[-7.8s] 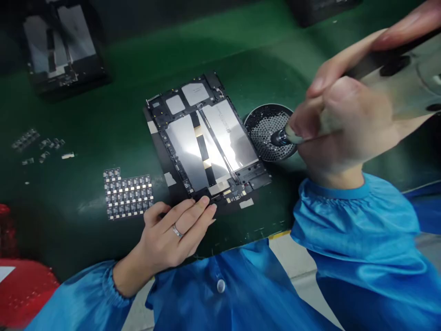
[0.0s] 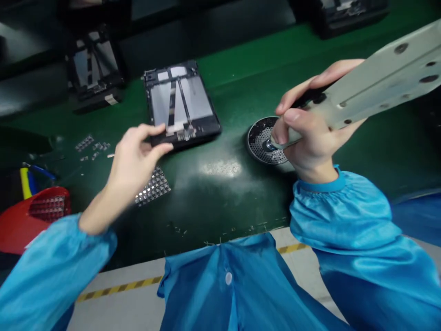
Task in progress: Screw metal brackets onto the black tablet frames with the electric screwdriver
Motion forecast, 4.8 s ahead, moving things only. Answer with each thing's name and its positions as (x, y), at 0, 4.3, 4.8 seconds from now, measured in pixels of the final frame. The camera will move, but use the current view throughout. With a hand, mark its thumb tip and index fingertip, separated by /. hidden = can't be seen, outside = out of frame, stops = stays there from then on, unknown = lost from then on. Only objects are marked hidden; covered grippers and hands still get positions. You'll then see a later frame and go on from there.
grey electric screwdriver: (365, 90) hidden (169, 165)
black tablet frame: (181, 104) (206, 161) (206, 161)
left hand: (170, 146)/(165, 130) (192, 192)/(184, 173) (191, 192)/(182, 178)

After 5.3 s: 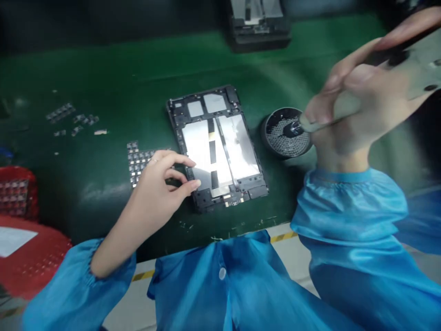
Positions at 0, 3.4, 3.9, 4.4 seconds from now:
grey electric screwdriver: (386, 87) hidden hidden (417, 71)
black tablet frame: (218, 147) (191, 162) (34, 7) (49, 10)
black tablet frame: (258, 18) (258, 18) (258, 18) (178, 12)
left hand: (200, 179)/(193, 167) (172, 168)/(162, 144) (68, 24)/outside (172, 62)/(159, 38)

